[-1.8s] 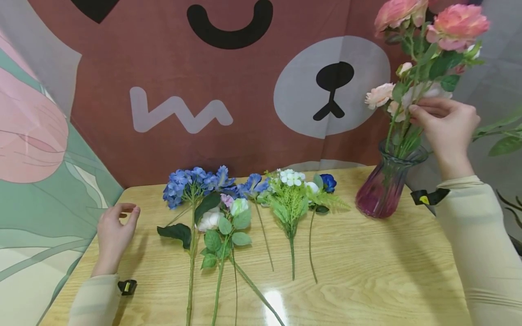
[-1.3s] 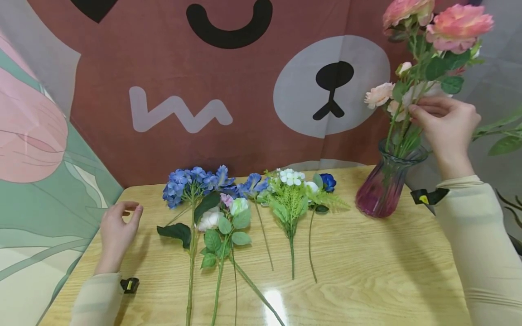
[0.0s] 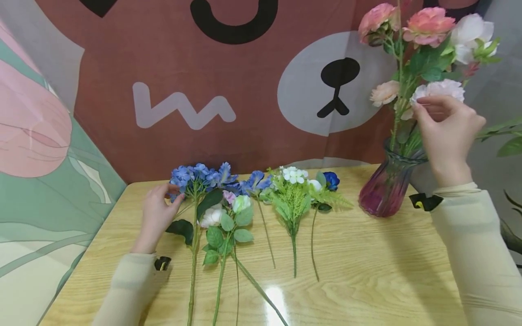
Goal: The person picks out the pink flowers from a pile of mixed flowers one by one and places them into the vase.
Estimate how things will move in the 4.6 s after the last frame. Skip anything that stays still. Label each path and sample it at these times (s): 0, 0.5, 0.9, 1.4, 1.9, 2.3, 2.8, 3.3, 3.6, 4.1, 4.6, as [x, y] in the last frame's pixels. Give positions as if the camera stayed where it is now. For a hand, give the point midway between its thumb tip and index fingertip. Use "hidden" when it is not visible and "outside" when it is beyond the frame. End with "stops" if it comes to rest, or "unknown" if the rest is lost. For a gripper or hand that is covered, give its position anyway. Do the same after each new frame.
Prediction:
pale pink rose: [212, 217] [212, 217] [212, 217] [212, 217] [217, 213] [221, 208] [223, 205] [227, 199] [227, 189] [229, 165] [221, 143]
pale green rose with leaves: [241, 206] [241, 206] [241, 206] [241, 206] [241, 206] [241, 206] [241, 206] [248, 199] [253, 197] [254, 201] [254, 209]
left hand: [182, 193] [198, 205] [209, 212] [216, 226] [219, 225] [221, 224] [224, 222] [220, 216] [222, 207] [229, 185] [225, 164]
right hand: [421, 97] [399, 111] [372, 126] [347, 143] [337, 147] [340, 147] stops

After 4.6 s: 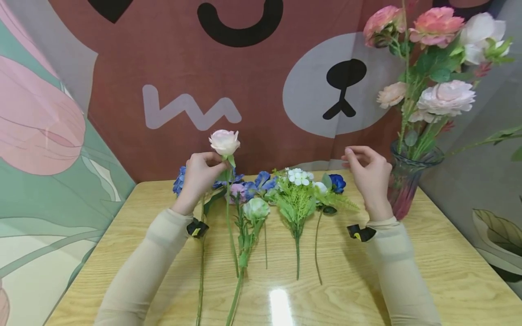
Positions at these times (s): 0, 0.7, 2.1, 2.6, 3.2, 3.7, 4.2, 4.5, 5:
pale pink rose: [225, 144] [217, 110] [246, 109] [251, 115] [254, 117] [252, 119] [257, 118] [271, 109] [301, 89]
left hand: [231, 165] [228, 132] [261, 128] [269, 131] [271, 133] [270, 135] [261, 143] [245, 151] [226, 161]
right hand: [349, 148] [333, 151] [298, 150] [290, 154] [286, 159] [285, 160] [290, 159] [299, 154] [320, 141]

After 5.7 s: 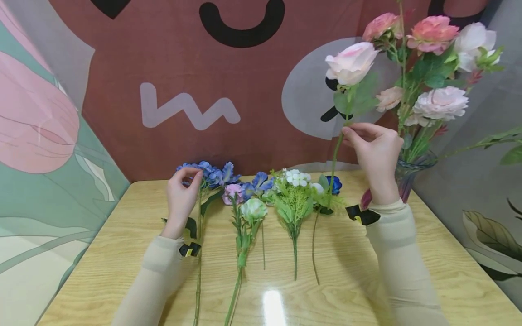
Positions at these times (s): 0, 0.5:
pale pink rose: [352, 65] [393, 42]
left hand: [203, 172] [192, 180]
right hand: [348, 126] [376, 112]

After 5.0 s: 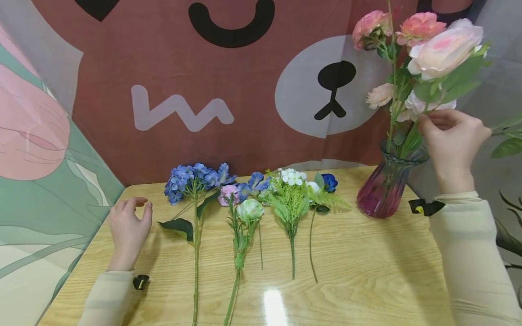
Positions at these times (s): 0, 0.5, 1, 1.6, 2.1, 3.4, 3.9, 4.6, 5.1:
pale pink rose: [445, 51] [431, 67] [423, 77] [403, 98] [385, 113] [382, 117] stops
right hand: [430, 112] [424, 121] [419, 127] [412, 136] [406, 138] [406, 141] [420, 136] [380, 151] [354, 160]

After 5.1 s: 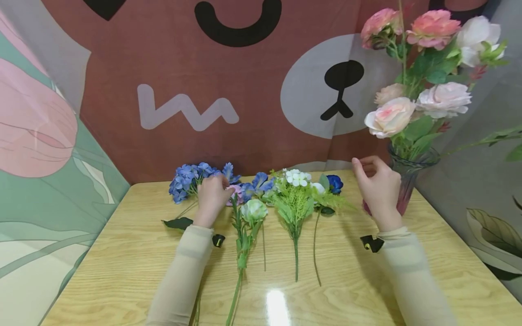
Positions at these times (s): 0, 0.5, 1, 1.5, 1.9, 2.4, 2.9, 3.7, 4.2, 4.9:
pink carnation: [235, 193] [235, 193] [235, 192] [232, 174] [221, 152] [201, 128] [191, 97] [241, 100] [267, 108] [278, 120]
pale green rose with leaves: [254, 211] [254, 211] [254, 211] [253, 212] [253, 210] [259, 216] [270, 217] stops
left hand: [233, 187] [239, 201] [236, 201] [232, 188] [227, 166] [212, 143] [206, 119] [251, 124] [275, 132] [287, 141]
right hand: [360, 162] [349, 162] [347, 161] [349, 160] [352, 158] [352, 158] [349, 155] [330, 146] [318, 148] [300, 160]

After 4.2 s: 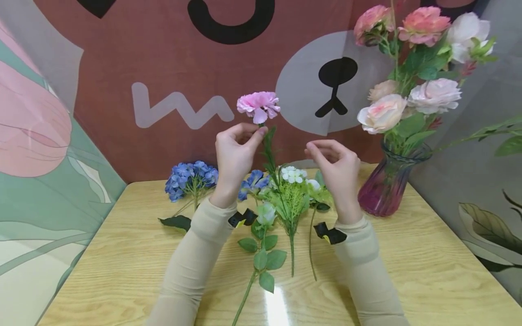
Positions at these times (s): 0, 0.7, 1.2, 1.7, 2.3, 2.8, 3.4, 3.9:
pink carnation: [259, 106] [270, 117] [276, 122] [273, 126] [275, 123] [301, 103] [352, 72] [379, 51]
left hand: [268, 130] [281, 138] [286, 143] [283, 144] [282, 143] [259, 157] [237, 167] [224, 175]
right hand: [312, 145] [294, 157] [290, 162] [290, 163] [295, 158] [312, 143] [344, 124] [368, 110]

